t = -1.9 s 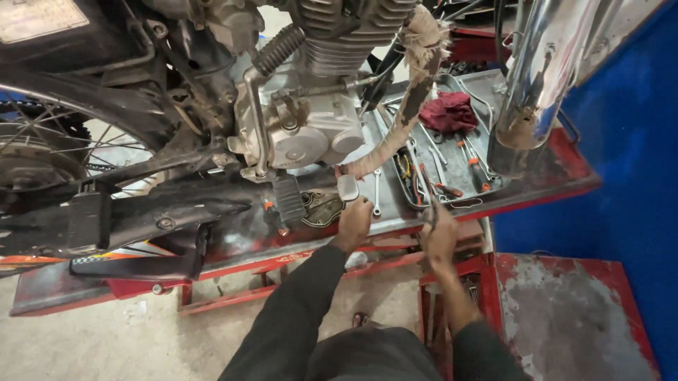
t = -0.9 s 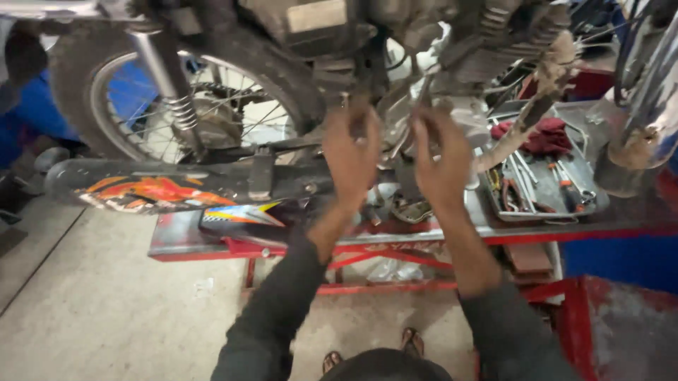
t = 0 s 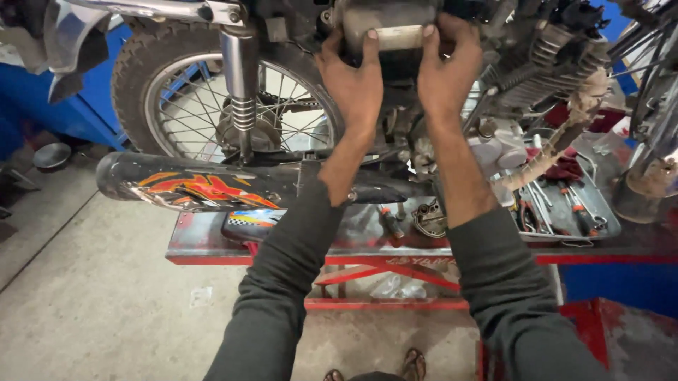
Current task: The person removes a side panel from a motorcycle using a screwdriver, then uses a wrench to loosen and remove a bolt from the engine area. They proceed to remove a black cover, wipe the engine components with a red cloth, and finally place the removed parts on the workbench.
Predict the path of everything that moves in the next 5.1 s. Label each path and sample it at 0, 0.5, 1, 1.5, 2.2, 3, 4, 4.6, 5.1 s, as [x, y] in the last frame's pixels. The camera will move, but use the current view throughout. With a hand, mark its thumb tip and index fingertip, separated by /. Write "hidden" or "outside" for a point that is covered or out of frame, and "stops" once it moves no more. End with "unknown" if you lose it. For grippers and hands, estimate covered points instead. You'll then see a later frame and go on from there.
black air filter cover: [390, 34] [404, 198] [371, 248] [346, 231] [338, 223] stops
metal retaining clip: hidden hidden hidden hidden hidden hidden [318, 256] [330, 235] hidden
left hand: [370, 38]/[342, 32] [357, 187]/[362, 201] [347, 249]/[343, 243] [313, 229]/[313, 236] [360, 211]/[359, 210] [380, 122]/[370, 118] [323, 266]/[322, 269] [328, 238]/[326, 236] [369, 74]/[351, 48]
right hand: [432, 30]/[435, 19] [440, 203]/[455, 194] [391, 259]/[395, 263] [366, 246]/[370, 247] [370, 215]/[367, 216] [417, 152]/[410, 151] [337, 246]/[338, 245] [341, 231]/[344, 228] [392, 165]/[386, 162]

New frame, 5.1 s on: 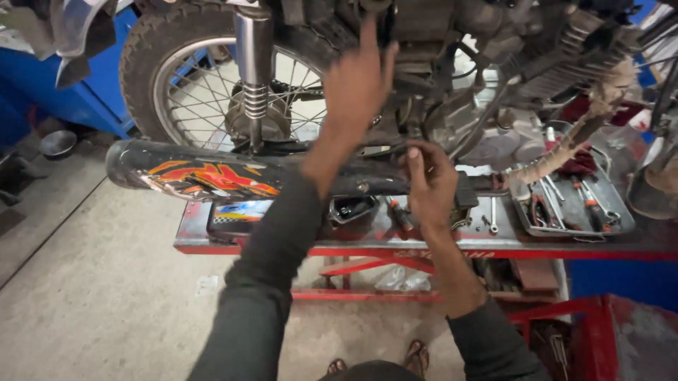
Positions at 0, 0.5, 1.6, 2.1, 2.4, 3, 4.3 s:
cylindrical foam air filter: [422, 21] [422, 21] [413, 18] [416, 20] [413, 33] [402, 60] [386, 221]
right hand: [416, 151]/[409, 148] [414, 170]/[408, 168] [429, 32]/[448, 11] [438, 39]/[444, 34] [427, 75]/[433, 71] [392, 77]/[418, 19] [373, 231]/[406, 213]

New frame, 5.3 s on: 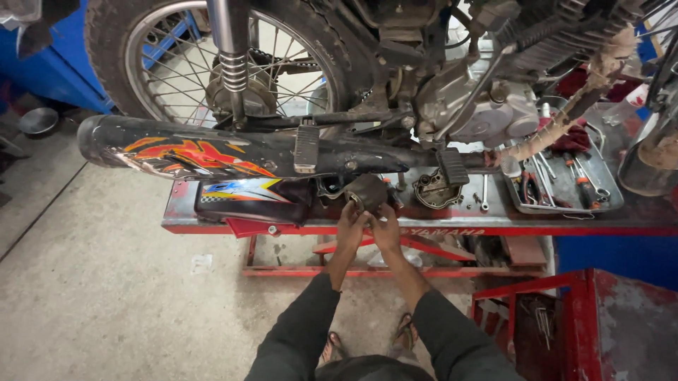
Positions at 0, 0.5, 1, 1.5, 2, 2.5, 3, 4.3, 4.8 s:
left hand: [369, 209]/[353, 201] [378, 211]/[369, 204] [400, 94]/[381, 77] [403, 51]/[383, 31] [405, 48]/[385, 33] [406, 47]/[384, 33] [405, 50]/[382, 31] [464, 224]/[463, 221] [540, 176]/[537, 173]
right hand: [367, 212]/[382, 201] [381, 208]/[383, 204] [432, 113]/[437, 106] [427, 49]/[428, 41] [424, 43]/[427, 40] [422, 46]/[426, 40] [417, 53]/[427, 44] [487, 213]/[485, 208] [551, 165]/[549, 164]

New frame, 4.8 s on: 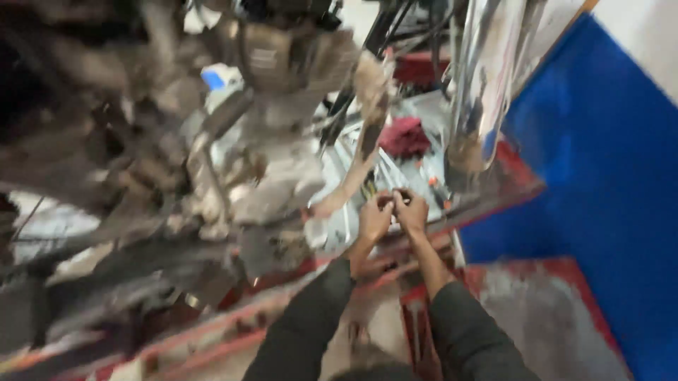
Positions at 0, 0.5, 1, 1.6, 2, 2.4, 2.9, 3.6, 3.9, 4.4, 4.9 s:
red cloth: [404, 138] [397, 127] [408, 201] [181, 348] outside [106, 366] [111, 110] [100, 117] [111, 117] [131, 130] outside
left hand: [392, 204]/[391, 199] [377, 160]/[371, 159] [421, 200]/[414, 194] [185, 333]/[200, 314] outside/[122, 372] [68, 336]/[142, 298] [65, 284]/[109, 268] [88, 277]/[129, 265] [103, 270]/[137, 263] [46, 309]/[86, 282] outside
right hand: [395, 193]/[395, 190] [383, 154]/[385, 146] [410, 218]/[430, 195] outside/[246, 349] [194, 375]/[199, 358] [167, 317]/[118, 303] [55, 139]/[19, 96] [88, 146]/outside [153, 150]/[56, 81] [158, 170]/[90, 105] outside

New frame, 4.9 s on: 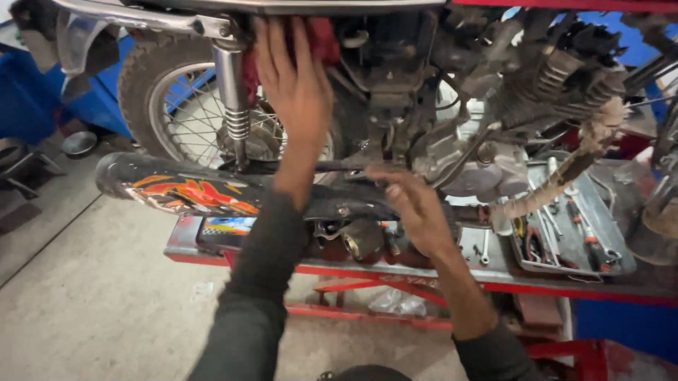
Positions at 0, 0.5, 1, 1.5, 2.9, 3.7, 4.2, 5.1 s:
red cloth: [302, 48] [355, 118] [365, 127] [360, 160] [520, 232] [487, 161] [453, 148] [447, 170]
kick-start lever with rubber grip: [521, 114] [521, 114] [521, 114] [521, 114] [521, 114] [478, 231] [476, 236] [476, 227]
left hand: [315, 63]/[302, 31] [365, 124]/[363, 114] [348, 134]/[349, 115] [354, 173]/[357, 159] [491, 176]/[480, 168] [496, 203]/[499, 228] [498, 206]/[490, 226] [491, 206]/[480, 225]
right hand: [390, 188]/[368, 175] [386, 226]/[374, 213] [396, 227]/[388, 219] [408, 231]/[400, 225] [552, 193]/[544, 193] [476, 166]/[499, 151] [446, 134]/[477, 120] [456, 178]/[462, 179]

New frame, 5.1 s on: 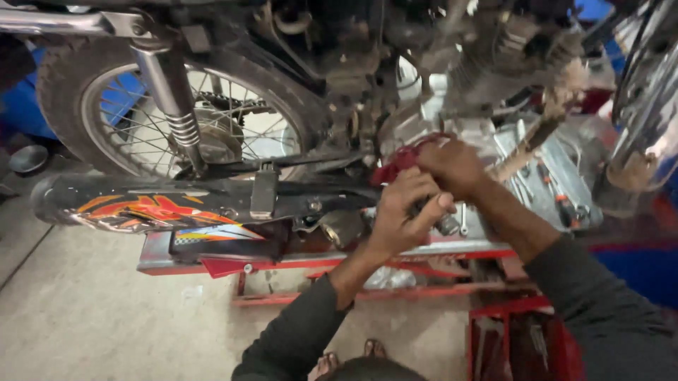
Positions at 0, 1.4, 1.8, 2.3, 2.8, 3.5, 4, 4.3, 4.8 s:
red cloth: [408, 159] [466, 157] [472, 154] [462, 103] [359, 37] [366, 9] [368, 35] [374, 17] [361, 39]
kick-start lever with rubber grip: [440, 219] [433, 234] [442, 227] [432, 213] stops
left hand: [449, 201]/[442, 220] [458, 203]/[454, 224] [464, 203]/[462, 223] [425, 140]/[412, 108] [375, 83]/[349, 46] outside [388, 72]/[386, 36] [414, 39]/[392, 28] [377, 58]/[359, 56]
right hand: [418, 166]/[424, 166] [474, 158]/[478, 143] [471, 156]/[479, 145] [449, 123]/[464, 85] [444, 148]/[434, 144] [449, 141]/[437, 143] [459, 135]/[448, 133] [484, 152]/[468, 154] [480, 138]/[459, 129]

